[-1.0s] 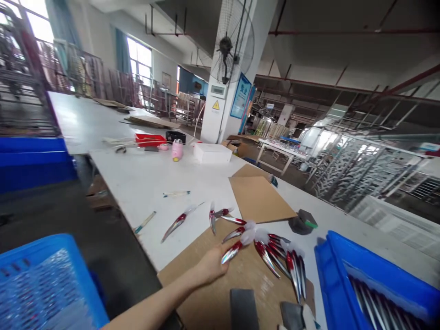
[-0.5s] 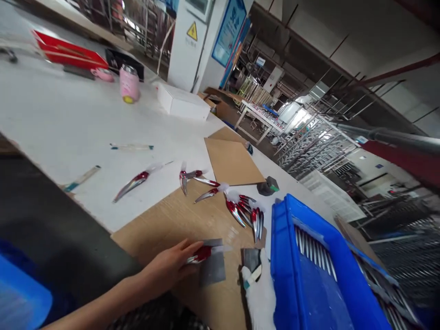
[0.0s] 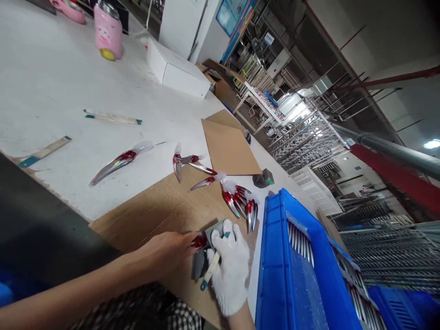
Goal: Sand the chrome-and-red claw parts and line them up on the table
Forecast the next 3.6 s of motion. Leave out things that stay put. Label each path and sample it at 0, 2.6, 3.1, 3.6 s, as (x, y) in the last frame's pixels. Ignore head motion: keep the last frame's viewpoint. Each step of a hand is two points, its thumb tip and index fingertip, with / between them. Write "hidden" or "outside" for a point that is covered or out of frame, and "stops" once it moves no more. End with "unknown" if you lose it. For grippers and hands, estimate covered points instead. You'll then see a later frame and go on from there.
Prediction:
gray-green sanding sponge: (215, 232) (253, 254) stops
teal-tipped sanding stick: (212, 267) (234, 241) (229, 234) (228, 238)
right hand: (215, 259)/(212, 240) (216, 240)/(209, 232) (211, 235)/(204, 245) (215, 233)/(206, 231)

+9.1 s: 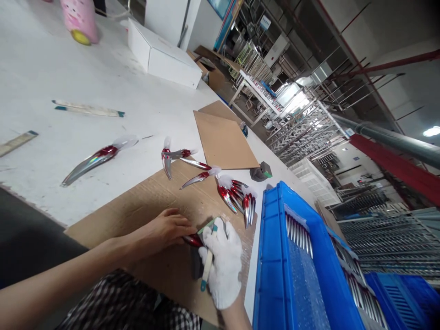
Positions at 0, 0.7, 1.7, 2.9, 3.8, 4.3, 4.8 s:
chrome-and-red claw part: (192, 240) (193, 243) (178, 258) (176, 254) (137, 186) (121, 145) (115, 161)
chrome-and-red claw part: (181, 154) (181, 154) (181, 154) (181, 154) (181, 154) (181, 154) (196, 152)
gray-green sanding sponge: (207, 231) (216, 245) (219, 236) (207, 251) hidden hidden (238, 259)
teal-tipped sanding stick: (209, 258) (223, 276) (220, 254) (207, 292) hidden hidden (243, 275)
left hand: (189, 237)/(198, 237) (187, 236)/(196, 237) (172, 264)/(185, 244) (183, 250)/(190, 249) (129, 214)/(146, 195) (112, 159)/(134, 153) (193, 162)/(193, 155)
right hand: (206, 255)/(205, 236) (212, 250)/(208, 236) (225, 237)/(224, 218) (212, 264)/(213, 247) unknown

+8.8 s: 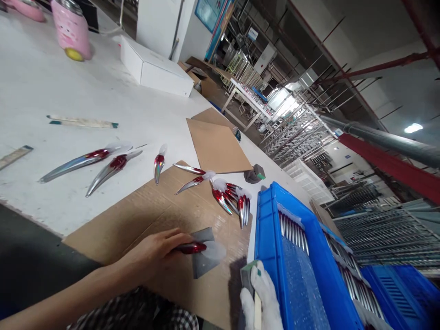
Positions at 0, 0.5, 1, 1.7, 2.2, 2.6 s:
chrome-and-red claw part: (192, 248) (197, 244) (178, 263) (177, 266) (176, 250) (176, 247)
gray-green sanding sponge: (248, 274) (221, 238) (212, 241) (224, 213) (206, 240) hidden
teal-tipped sanding stick: (258, 308) (226, 256) (224, 265) (225, 235) (217, 268) hidden
right hand: (243, 288)/(250, 269) (224, 243)/(225, 230) (213, 252)/(207, 237) (215, 228)/(211, 218) (216, 257)/(214, 236) unknown

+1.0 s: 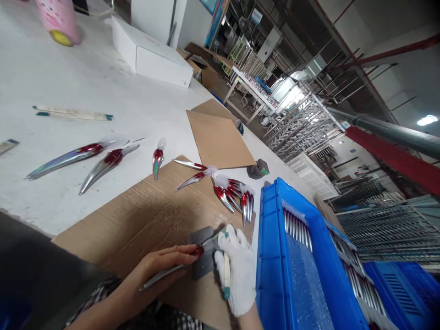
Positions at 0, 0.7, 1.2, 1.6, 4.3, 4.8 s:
chrome-and-red claw part: (177, 264) (176, 268) (176, 250) (175, 247) hidden hidden
gray-green sanding sponge: (214, 242) (227, 213) (207, 242) hidden (249, 251) (249, 251)
teal-tipped sanding stick: (226, 267) (227, 236) (219, 271) hidden (228, 247) (228, 249)
left hand: (184, 269)/(197, 262) (180, 274)/(195, 265) (189, 253)/(195, 248) (190, 243)/(194, 242) unknown
right hand: (214, 252)/(209, 237) (216, 228)/(212, 218) (218, 258)/(216, 237) unknown

